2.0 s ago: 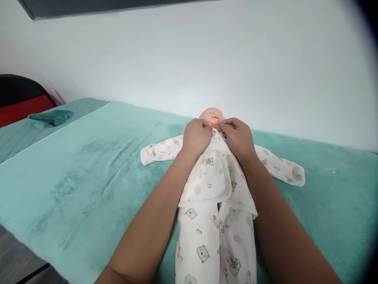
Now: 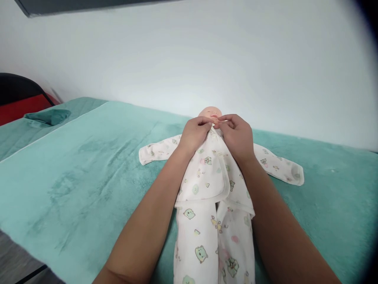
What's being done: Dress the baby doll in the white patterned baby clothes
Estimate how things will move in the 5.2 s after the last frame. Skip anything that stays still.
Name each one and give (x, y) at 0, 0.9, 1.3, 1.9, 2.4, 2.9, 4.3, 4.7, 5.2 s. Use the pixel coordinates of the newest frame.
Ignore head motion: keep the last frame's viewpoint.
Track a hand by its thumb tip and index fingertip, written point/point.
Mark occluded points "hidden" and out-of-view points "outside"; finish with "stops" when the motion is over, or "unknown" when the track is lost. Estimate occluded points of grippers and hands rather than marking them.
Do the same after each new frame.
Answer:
white patterned baby shirt: (211, 166) (211, 170) (213, 168) (213, 169) (213, 169) (214, 169) (220, 178) stops
left hand: (211, 125)/(216, 125) (213, 138)/(216, 141) (214, 139)/(217, 139) (216, 139)/(217, 141) (219, 133)/(219, 146) (216, 140)/(216, 148) (232, 163)/(225, 162) (230, 160)/(224, 164) (231, 161)/(227, 159)
right hand: (222, 127)/(218, 122) (220, 147)/(221, 147) (224, 141)/(221, 142) (224, 140)/(221, 138) (217, 146)/(219, 140) (221, 144)/(220, 137) (237, 163)/(234, 167) (241, 159)/(237, 162) (236, 162)/(231, 159)

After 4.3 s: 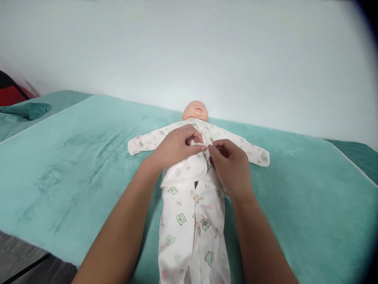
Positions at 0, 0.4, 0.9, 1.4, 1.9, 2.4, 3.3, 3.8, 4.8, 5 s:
white patterned baby shirt: (195, 158) (194, 158) (194, 156) (192, 157) (189, 158) (190, 157) (194, 153) (195, 150) (196, 159) (196, 159)
left hand: (206, 147)/(201, 147) (204, 144)/(200, 149) (204, 144)/(202, 144) (203, 144)/(200, 144) (200, 148)/(201, 142) (198, 150)/(200, 145) (151, 159)/(144, 143) (128, 149)/(134, 134) (138, 196)/(133, 176) (136, 205)/(134, 183)
right hand: (211, 147)/(209, 151) (213, 143)/(210, 146) (208, 145)/(206, 144) (199, 151)/(200, 148) (197, 156)/(200, 146) (205, 147)/(205, 146) (217, 184)/(221, 160) (254, 151)/(256, 143) outside/(227, 264) outside

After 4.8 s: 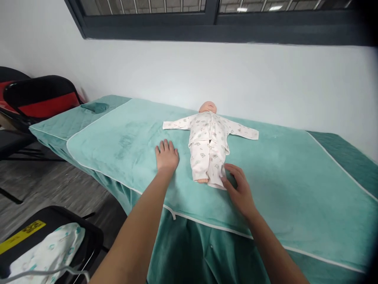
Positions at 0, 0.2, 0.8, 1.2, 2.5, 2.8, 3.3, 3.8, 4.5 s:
white garment with teal prints: (50, 254) (50, 254) (50, 254) (50, 254) (50, 254) (50, 254) (37, 281) (114, 229) (223, 155)
left hand: (175, 149)/(170, 141) (175, 152)/(171, 144) (174, 151)/(172, 144) (174, 151)/(172, 145) (174, 152)/(173, 146) (161, 180)/(163, 170) (39, 275)/(16, 271) unknown
right hand: (224, 178)/(224, 167) (205, 186)/(205, 176) (201, 185)/(202, 192) (197, 177)/(200, 177) (222, 204)/(222, 204) unknown

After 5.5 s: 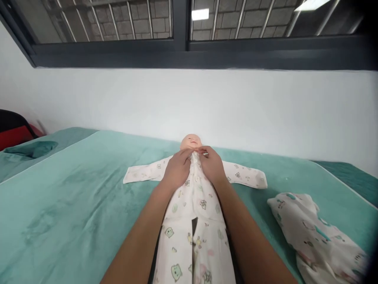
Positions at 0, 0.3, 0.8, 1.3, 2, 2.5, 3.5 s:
left hand: (188, 158)/(196, 150) (188, 157)/(194, 152) (188, 158)/(196, 152) (188, 158)/(196, 152) (188, 158)/(198, 153) (191, 159)/(195, 160) (194, 166)/(195, 168)

